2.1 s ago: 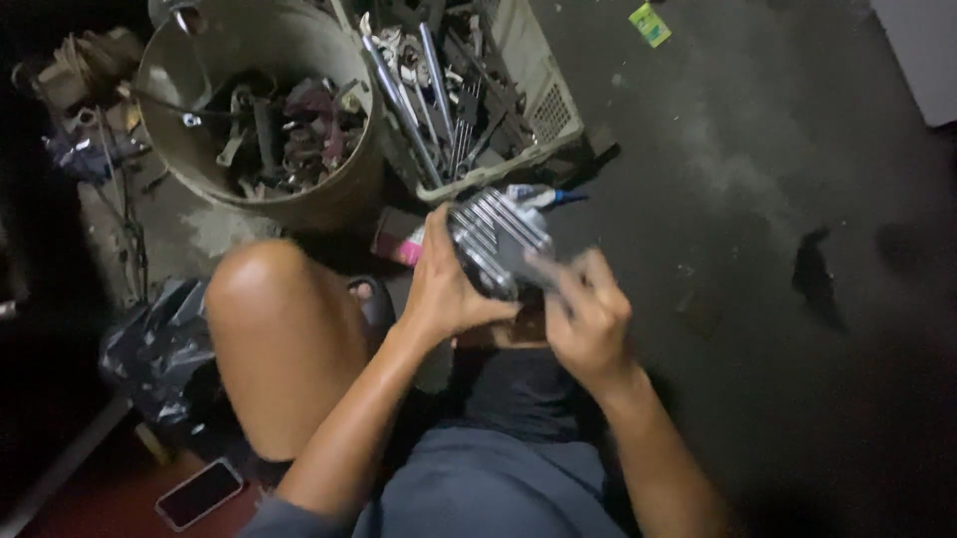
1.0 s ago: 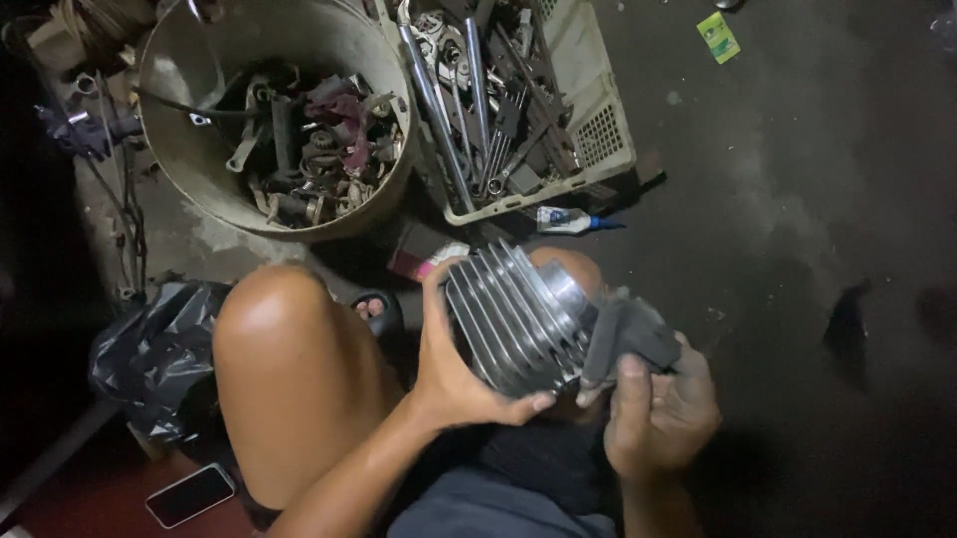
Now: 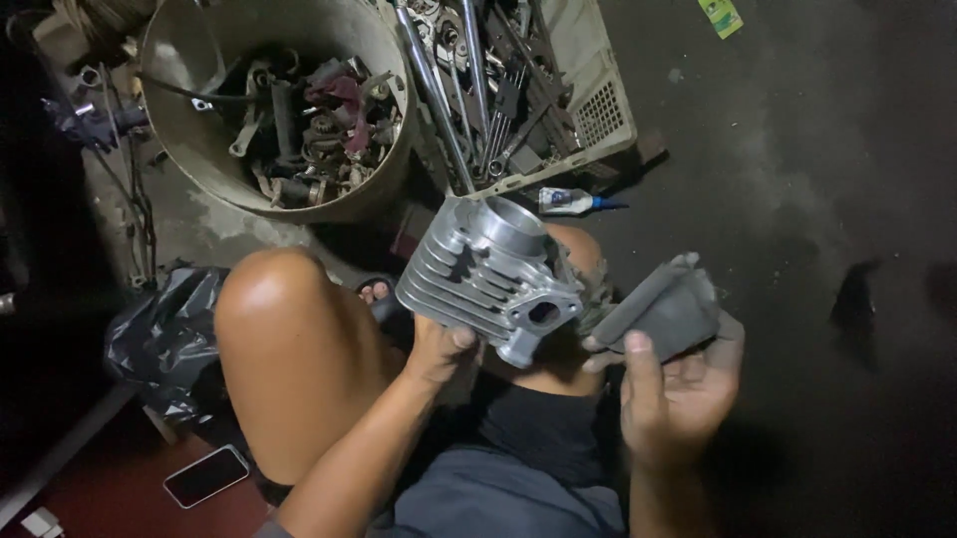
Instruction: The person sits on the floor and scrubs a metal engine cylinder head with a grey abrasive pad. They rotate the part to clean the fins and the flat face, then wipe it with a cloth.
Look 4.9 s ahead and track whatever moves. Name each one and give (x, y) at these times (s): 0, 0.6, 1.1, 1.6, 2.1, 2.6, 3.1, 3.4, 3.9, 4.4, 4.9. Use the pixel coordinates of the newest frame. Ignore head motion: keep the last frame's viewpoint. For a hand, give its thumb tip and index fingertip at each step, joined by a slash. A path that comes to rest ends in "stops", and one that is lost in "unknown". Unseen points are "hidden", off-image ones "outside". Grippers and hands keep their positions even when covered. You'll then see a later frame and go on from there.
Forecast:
finned metal engine cylinder: (487, 276) (504, 273) (505, 282) (512, 292) (510, 290) (521, 293) (524, 294) (532, 298) (540, 298) (546, 296) (535, 289)
grey abrasive pad: (661, 311) (642, 322) (611, 347) (634, 361) (628, 351) (615, 353) (616, 355) (608, 360) (611, 353) (583, 325) (585, 343)
left hand: (486, 327)/(463, 245) (521, 299)/(456, 252) (530, 303)/(460, 250) (513, 329)/(467, 250) (546, 358)/(455, 254) (552, 351)/(471, 261) (557, 365)/(478, 255) (556, 369)/(503, 232) (556, 367)/(524, 229) (525, 252)/(543, 228) (495, 244)/(521, 220)
right hand: (633, 343)/(683, 299) (600, 318)/(619, 313) (600, 325)/(586, 309) (627, 372)/(624, 320) (591, 336)/(610, 328) (578, 337)/(596, 329) (577, 337)/(599, 344) (587, 343)/(581, 339) (595, 337)/(597, 339) (600, 328)/(578, 314) (600, 344)/(580, 341)

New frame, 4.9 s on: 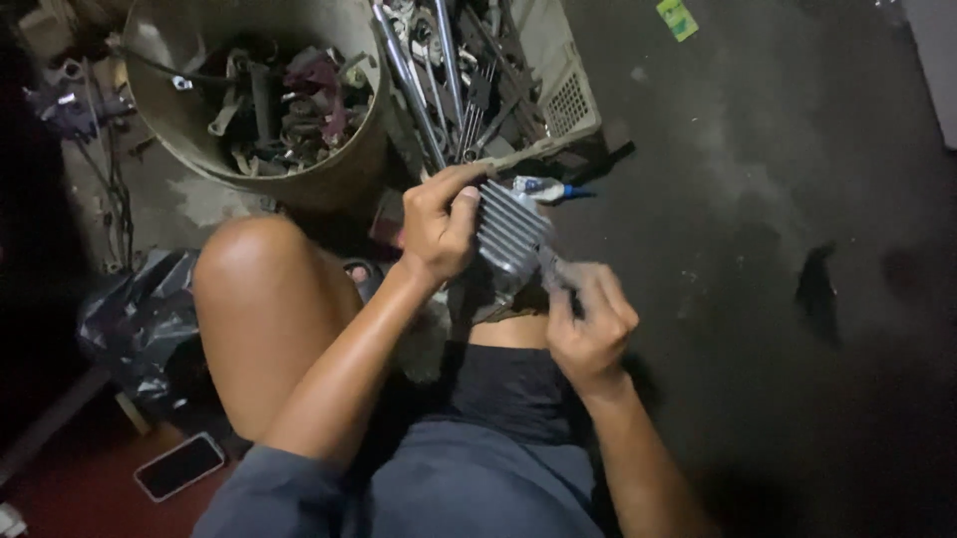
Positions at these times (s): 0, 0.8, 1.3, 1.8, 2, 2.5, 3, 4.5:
grey abrasive pad: (555, 273) (526, 245) (523, 243) (519, 243) (546, 272) (547, 264) (556, 271) (545, 281)
right hand: (569, 274)/(550, 271) (540, 250)/(516, 236) (536, 252)/(517, 239) (540, 252)/(516, 238) (554, 278)/(539, 266) (559, 270)/(543, 261) (559, 275)/(563, 270) (556, 285)/(542, 287)

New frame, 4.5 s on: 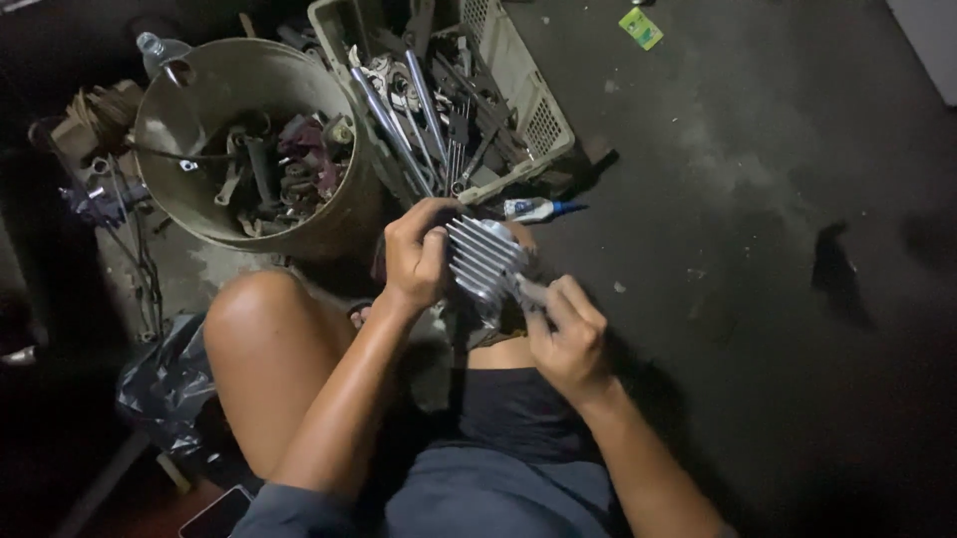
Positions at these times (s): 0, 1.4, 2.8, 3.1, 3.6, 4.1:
grey abrasive pad: (519, 291) (527, 289) (498, 269) (514, 281) (514, 275) (525, 283)
right hand: (530, 294)/(517, 298) (538, 293)/(513, 280) (517, 276)/(483, 266) (524, 286)/(505, 279) (527, 281)/(513, 282) (535, 289)/(519, 287)

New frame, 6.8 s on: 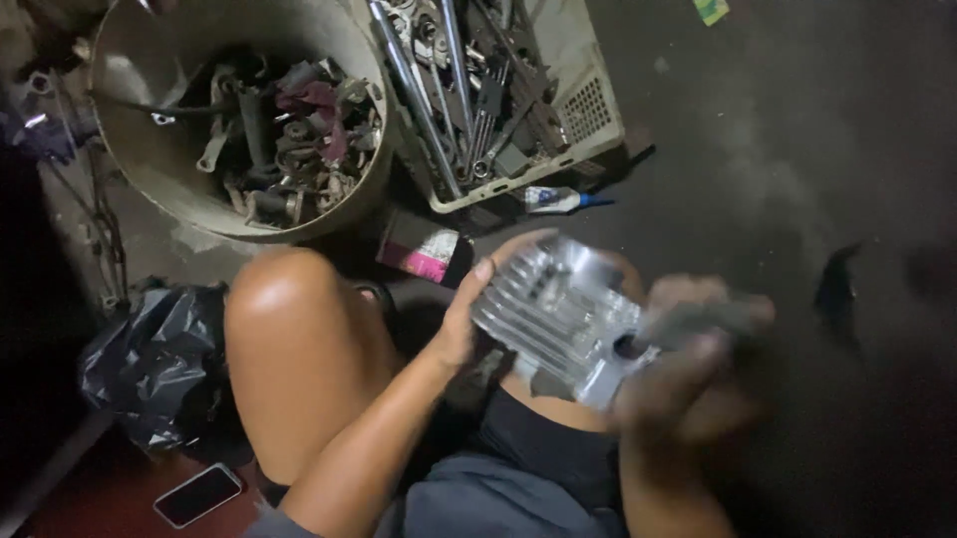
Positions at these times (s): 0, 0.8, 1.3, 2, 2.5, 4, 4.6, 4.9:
finned metal engine cylinder: (559, 318) (554, 293) (547, 332) (517, 312) (520, 316) (528, 310) (522, 312) (520, 311)
grey abrasive pad: (700, 321) (648, 318) (645, 312) (616, 351) (603, 346) (590, 324) (577, 304) (575, 312)
left hand: (486, 263)/(550, 235) (533, 338)/(486, 250) (534, 369)/(494, 241) (515, 300)/(490, 234) (531, 300)/(507, 243) (536, 266)/(513, 231) (537, 287)/(526, 245) (535, 289)/(526, 250)
right hand: (700, 356)/(693, 330) (634, 346)/(665, 333) (618, 310)/(665, 295) (579, 353)/(608, 325) (577, 338)/(588, 334) (580, 320)/(597, 359) (562, 300)/(585, 330) (554, 311)/(577, 339)

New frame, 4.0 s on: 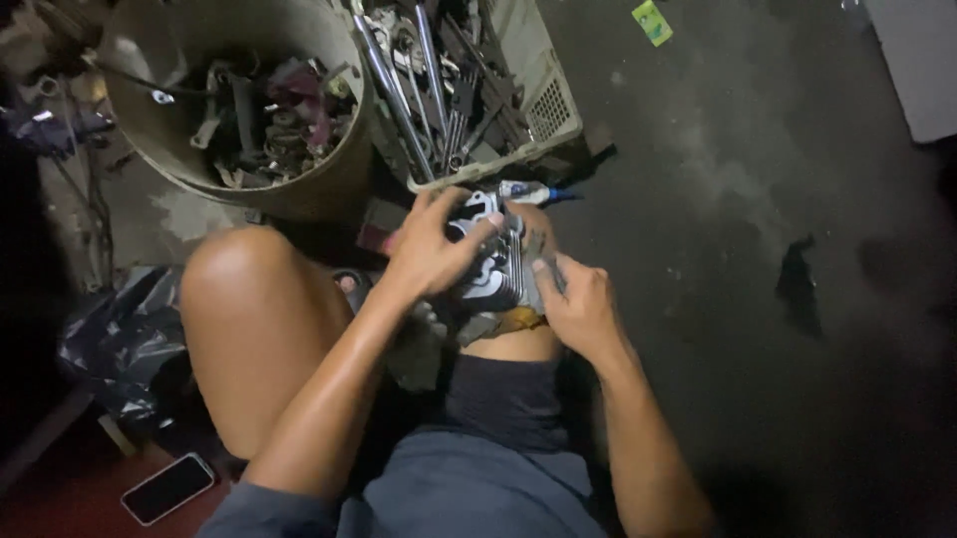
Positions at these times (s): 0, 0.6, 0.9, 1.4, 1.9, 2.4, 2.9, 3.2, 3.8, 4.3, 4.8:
grey abrasive pad: (546, 265) (534, 252) (534, 260) (529, 269) (532, 275) (533, 257) (531, 261) (541, 250) (534, 250) (532, 248) (533, 269)
left hand: (492, 211)/(473, 192) (495, 232)/(485, 201) (494, 234)/(484, 204) (494, 232)/(485, 202) (495, 236)/(487, 204) (498, 232)/(488, 200) (497, 231)/(486, 201) (499, 235)/(488, 204) (496, 229)/(484, 200) stops
right hand: (536, 260)/(555, 297) (521, 249)/(543, 275) (515, 260)/(538, 286) (520, 259)/(539, 293) (518, 261)/(536, 294) (523, 252)/(537, 286) (517, 258)/(531, 295) (531, 251)/(542, 286) (528, 245)/(538, 283) (523, 237)/(532, 275) (517, 262)/(531, 297)

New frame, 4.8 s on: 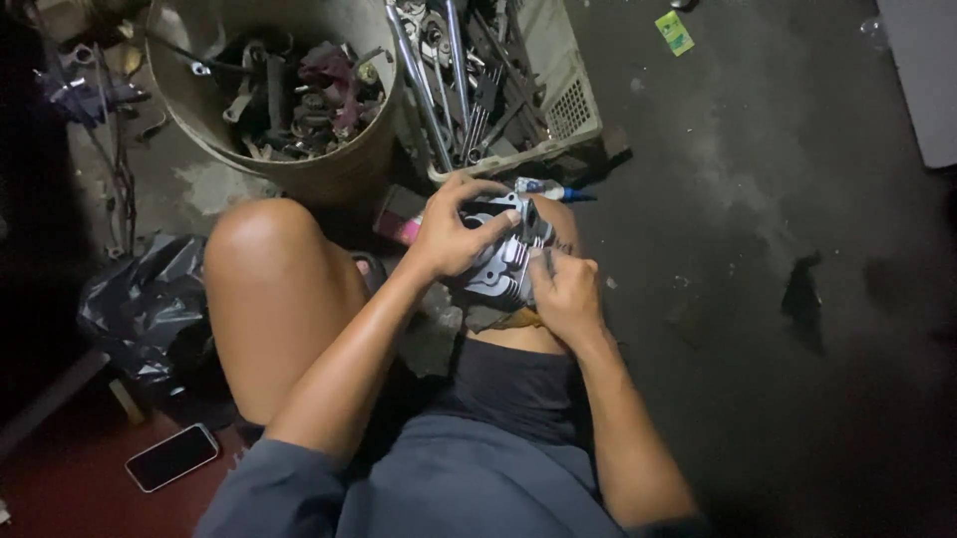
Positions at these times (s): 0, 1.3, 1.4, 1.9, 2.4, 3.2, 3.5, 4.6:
finned metal engine cylinder: (501, 253) (485, 218) (488, 214) (511, 203) (513, 211) (533, 277) (532, 244) (512, 220)
grey abrasive pad: (547, 262) (544, 214) (547, 203) (570, 214) (575, 227) (566, 194) (597, 215) (581, 227)
left hand: (514, 216)/(505, 189) (469, 226)/(455, 162) (456, 206)/(463, 163) (464, 191)/(494, 159) (466, 188)/(502, 162) (495, 253)/(547, 317) (500, 189)/(530, 232) (485, 211)/(486, 183)
right hand: (532, 253)/(544, 288) (560, 184)/(536, 210) (565, 180)/(537, 202) (593, 202)/(566, 203) (596, 218)/(569, 200) (554, 197)/(580, 198) (591, 211)/(594, 209) (583, 228)/(575, 227)

